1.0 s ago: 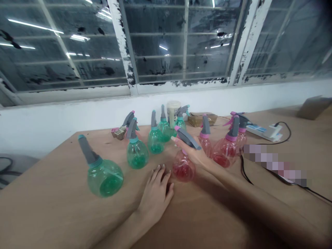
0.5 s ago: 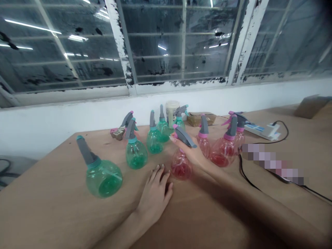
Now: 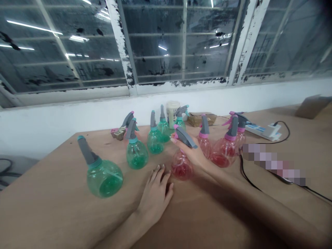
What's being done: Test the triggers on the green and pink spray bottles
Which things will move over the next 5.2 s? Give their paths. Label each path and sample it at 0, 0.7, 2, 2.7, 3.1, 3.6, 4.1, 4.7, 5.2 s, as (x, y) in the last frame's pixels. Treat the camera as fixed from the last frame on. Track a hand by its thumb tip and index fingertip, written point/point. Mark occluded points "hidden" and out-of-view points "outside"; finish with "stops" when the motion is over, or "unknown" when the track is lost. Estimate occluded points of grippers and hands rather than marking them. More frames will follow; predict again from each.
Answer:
right hand: (174, 141)/(173, 138) (172, 141)/(177, 144) (174, 142)/(172, 138) (172, 141)/(175, 143) (173, 141)/(175, 143) (174, 144)/(173, 142) (174, 144)/(173, 142) (173, 140)/(178, 145) (168, 138)/(169, 135)

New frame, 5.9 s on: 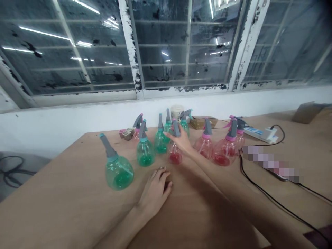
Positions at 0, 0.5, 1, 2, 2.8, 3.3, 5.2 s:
pink spray bottle: (175, 149) (158, 157) (155, 155) (151, 149) (153, 140) stops
green spray bottle: (168, 125) (168, 125) (168, 125) (168, 125) (168, 125) (170, 126) (171, 173)
left hand: (169, 182)/(171, 176) (173, 186)/(177, 182) (173, 187)/(177, 183) (173, 188)/(177, 185) (173, 188)/(178, 183) (173, 188)/(178, 183) (180, 186)/(161, 162)
right hand: (165, 133)/(170, 128) (151, 138)/(159, 132) (148, 135)/(158, 128) (149, 132)/(154, 131) (151, 126)/(155, 126) (174, 110)/(177, 109) unknown

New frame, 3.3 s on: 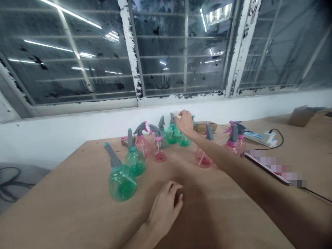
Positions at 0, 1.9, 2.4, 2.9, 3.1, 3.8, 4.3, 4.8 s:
green spray bottle: (173, 132) (177, 180) (177, 181) (176, 180) (175, 177) (190, 182) (187, 185) (184, 183)
green spray bottle: (185, 137) (185, 137) (190, 135) (189, 142) stops
left hand: (179, 196)/(184, 190) (186, 194)/(166, 169) (185, 192)/(167, 169) (184, 192)/(167, 168) (183, 189)/(166, 167) (191, 201)/(181, 177) (194, 207)/(181, 174) (192, 206)/(178, 176)

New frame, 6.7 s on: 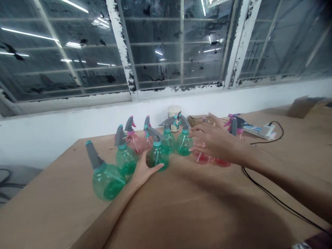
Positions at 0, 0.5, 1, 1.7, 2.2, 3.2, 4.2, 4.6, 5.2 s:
green spray bottle: (158, 154) (147, 155) (173, 167) (198, 180) (210, 182) (207, 172) (187, 164) (186, 164) (190, 167)
left hand: (162, 163)/(152, 149) (151, 165)/(143, 151) unknown
right hand: (191, 147)/(191, 140) (193, 168)/(191, 161) (182, 182)/(185, 150) (188, 164)/(184, 152) (197, 160)/(196, 160) (197, 154)/(194, 144) (177, 146)/(175, 139) (178, 145)/(176, 140) (180, 146)/(181, 147)

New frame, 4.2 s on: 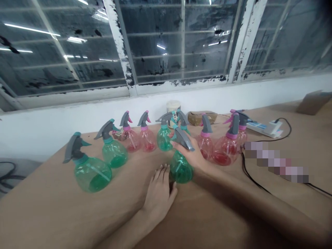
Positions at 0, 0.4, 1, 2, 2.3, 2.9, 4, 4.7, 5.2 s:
right hand: (172, 143)/(171, 136) (172, 142)/(172, 138) (175, 144)/(176, 145) (175, 145)/(172, 140) (175, 145)/(173, 140) (176, 144)/(178, 145) (175, 146)/(173, 140) (176, 144)/(177, 144) (175, 146)/(173, 140)

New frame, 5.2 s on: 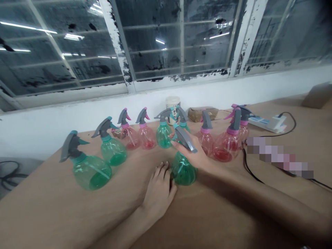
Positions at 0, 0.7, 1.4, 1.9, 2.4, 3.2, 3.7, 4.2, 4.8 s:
green spray bottle: (185, 164) (184, 164) (185, 165) (183, 165) (162, 162) (147, 151) (152, 154) (158, 150) (151, 147)
green spray bottle: (184, 123) (184, 123) (184, 123) (184, 123) (184, 123) (181, 135) (180, 136) (197, 149) (184, 160)
left hand: (171, 181)/(173, 171) (171, 181)/(173, 170) (172, 181)/(173, 172) (171, 181)/(173, 170) (173, 174)/(155, 154) (156, 160)/(140, 145) (159, 165)/(145, 147) (164, 160)/(148, 144) (159, 157)/(140, 142)
right hand: (174, 143)/(171, 137) (174, 143)/(172, 137) (176, 142)/(177, 144) (173, 145)/(171, 139) (147, 145)/(151, 140) (180, 115)/(186, 105) (180, 118)/(180, 111) (186, 121)/(185, 114) (173, 138)/(170, 129)

